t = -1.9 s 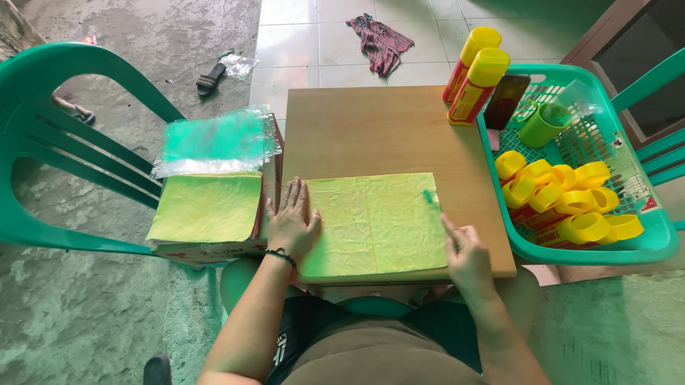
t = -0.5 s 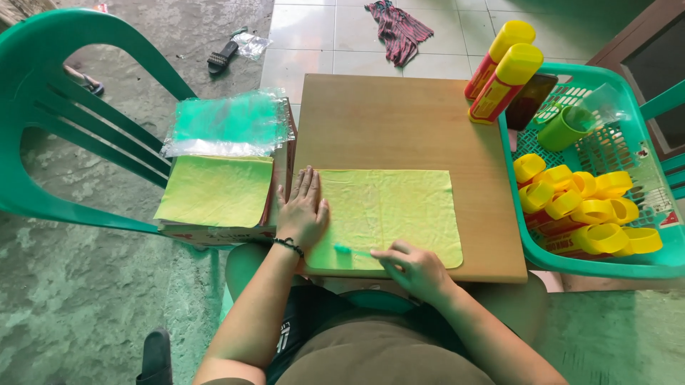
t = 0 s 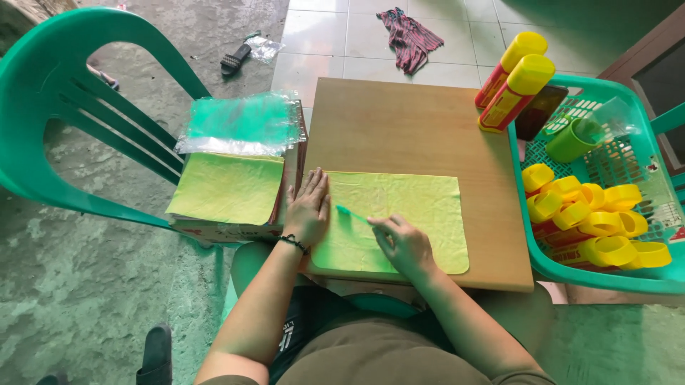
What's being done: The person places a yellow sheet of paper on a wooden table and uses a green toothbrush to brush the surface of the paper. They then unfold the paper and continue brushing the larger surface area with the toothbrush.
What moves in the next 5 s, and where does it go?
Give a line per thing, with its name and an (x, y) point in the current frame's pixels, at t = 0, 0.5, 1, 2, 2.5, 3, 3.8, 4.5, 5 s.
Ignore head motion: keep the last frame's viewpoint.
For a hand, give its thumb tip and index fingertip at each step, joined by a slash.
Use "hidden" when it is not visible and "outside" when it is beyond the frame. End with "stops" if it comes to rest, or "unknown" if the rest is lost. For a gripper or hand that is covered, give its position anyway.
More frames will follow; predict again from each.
green toothbrush: (365, 220) (363, 239) (423, 200) (411, 217) (421, 223) (428, 233) (438, 241) (390, 237) (466, 215)
left hand: (330, 197)/(327, 174) (328, 197)/(328, 174) (341, 203)/(331, 177) (343, 209)/(338, 179) (355, 226)/(340, 192) (351, 233)/(336, 200) stops
right hand: (375, 233)/(369, 224) (379, 249)/(369, 241) (432, 217)/(425, 198) (411, 239)/(404, 210) (421, 248)/(417, 218) (432, 256)/(424, 228) (440, 264)/(432, 236) (395, 257)/(386, 231) (464, 231)/(461, 206)

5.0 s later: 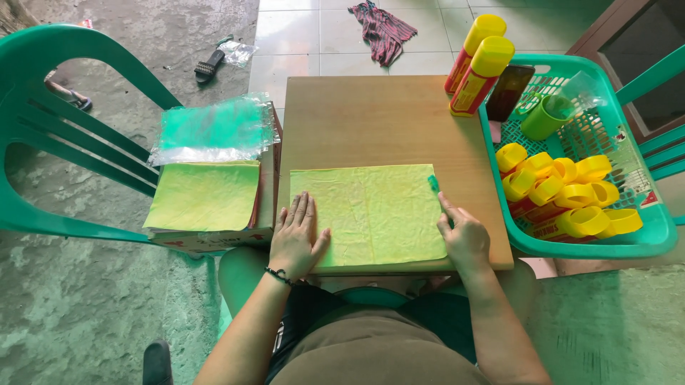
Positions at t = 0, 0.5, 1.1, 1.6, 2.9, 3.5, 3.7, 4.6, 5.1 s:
green toothbrush: (442, 202) (379, 228) (433, 223) (371, 236) (414, 246) (397, 256) (421, 256) (379, 248) (379, 162)
right hand: (442, 218)/(437, 194) (386, 250)/(376, 224) (434, 243)/(428, 216) (378, 260)/(368, 233) (418, 268)/(409, 241) (407, 279)/(400, 250) (425, 280)/(420, 252) (391, 248)/(387, 243) (387, 169)/(387, 166)

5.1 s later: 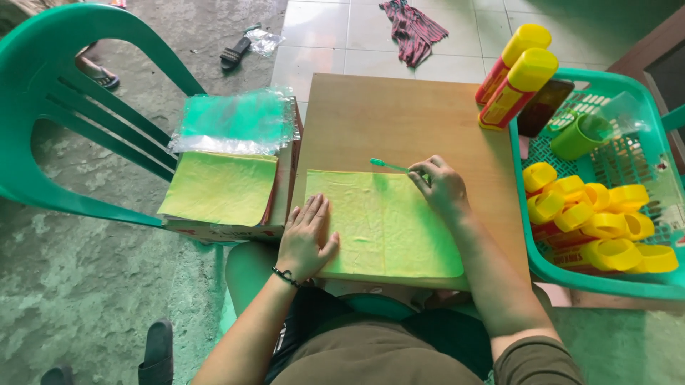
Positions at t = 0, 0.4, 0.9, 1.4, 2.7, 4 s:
green toothbrush: (400, 169) (374, 201) (391, 195) (369, 188) (374, 239) (391, 271)
left hand: (336, 236)/(328, 201) (336, 237)/(324, 196) (335, 237)/(324, 196) (334, 233)/(319, 193) (319, 220)/(313, 188) (328, 223)/(319, 192)
right hand: (408, 178)/(409, 174) (385, 205)/(389, 202) (401, 198)/(408, 198) (387, 198)/(378, 189) (392, 250)/(382, 240) (409, 269)/(400, 264)

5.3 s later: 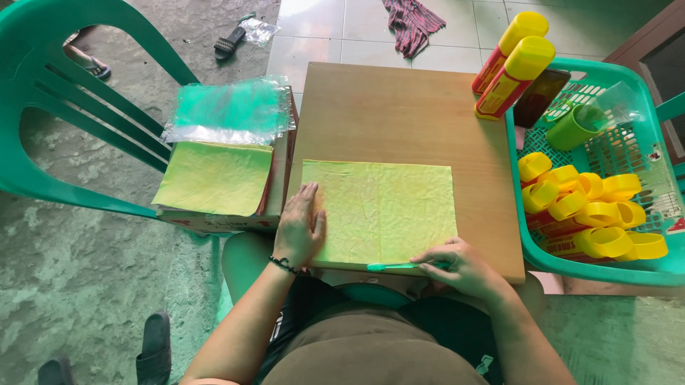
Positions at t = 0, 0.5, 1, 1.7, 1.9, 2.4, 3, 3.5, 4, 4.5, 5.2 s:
green toothbrush: (404, 266) (415, 246) (382, 211) (413, 194) (444, 192) (368, 211) (423, 209) (405, 217) (418, 208) (424, 210) (419, 225)
right hand: (421, 263)/(415, 257) (435, 256)/(425, 247) (396, 234)/(387, 208) (424, 219)/(414, 194) (452, 216)/(445, 192) (382, 238)/(370, 216) (431, 236)/(422, 210) (413, 248)/(403, 220) (426, 234)/(417, 208) (429, 240)/(423, 212) (427, 259)/(418, 230)

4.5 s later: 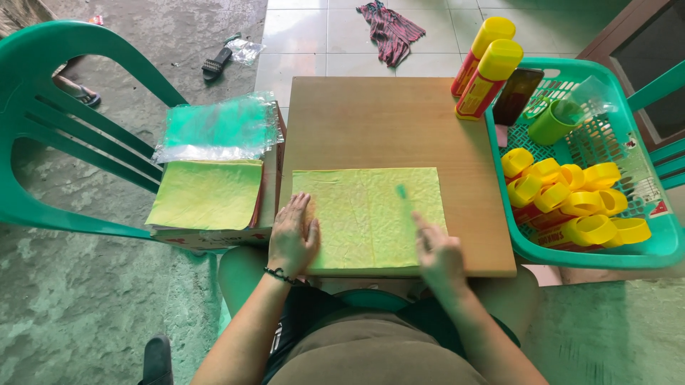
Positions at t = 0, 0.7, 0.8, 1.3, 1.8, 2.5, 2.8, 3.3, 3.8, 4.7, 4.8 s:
green toothbrush: (412, 212) (409, 227) (425, 228) (379, 248) (443, 244) (447, 256) (416, 273) (425, 279) (445, 272) (426, 268) (447, 256)
right hand: (419, 241)/(410, 214) (418, 260)/(407, 232) (433, 262)/(425, 233) (397, 274)/(387, 248) (451, 277)/(447, 250) (454, 287)/(449, 261) (430, 304)/(426, 275) (440, 309)/(435, 284) (454, 303)/(453, 279) (442, 298)/(436, 273) (457, 287)/(454, 263)

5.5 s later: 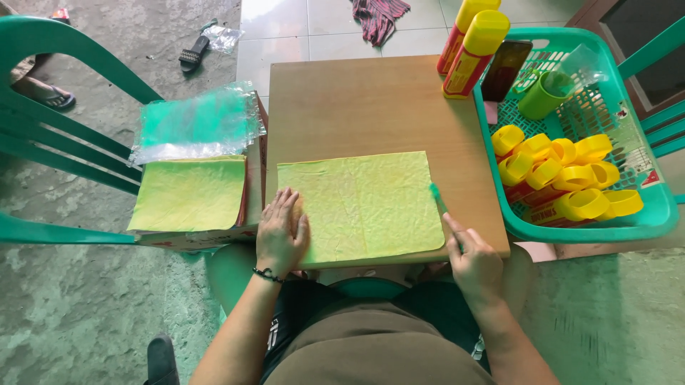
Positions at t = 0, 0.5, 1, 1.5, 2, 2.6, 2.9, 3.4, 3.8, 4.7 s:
green toothbrush: (444, 211) (348, 262) (323, 260) (320, 244) (330, 232) (310, 202) (309, 197) (313, 158) (315, 188) (433, 171)
left hand: (305, 217)/(298, 193) (304, 216)/(297, 193) (288, 215)/(293, 192) (280, 213)/(283, 191) (296, 246)/(252, 216) (295, 254)/(245, 221) (297, 253)/(248, 219) (294, 243)/(271, 211) (299, 203)/(288, 163) (301, 198)/(295, 165)
right hand: (452, 241)/(441, 217) (371, 279)/(356, 259) (344, 267)/(327, 250) (343, 259)/(324, 238) (343, 223)/(348, 222) (322, 193)/(328, 194) (320, 189)/(326, 189) (331, 170)/(321, 158) (330, 204)/(315, 191) (435, 196)/(429, 172)

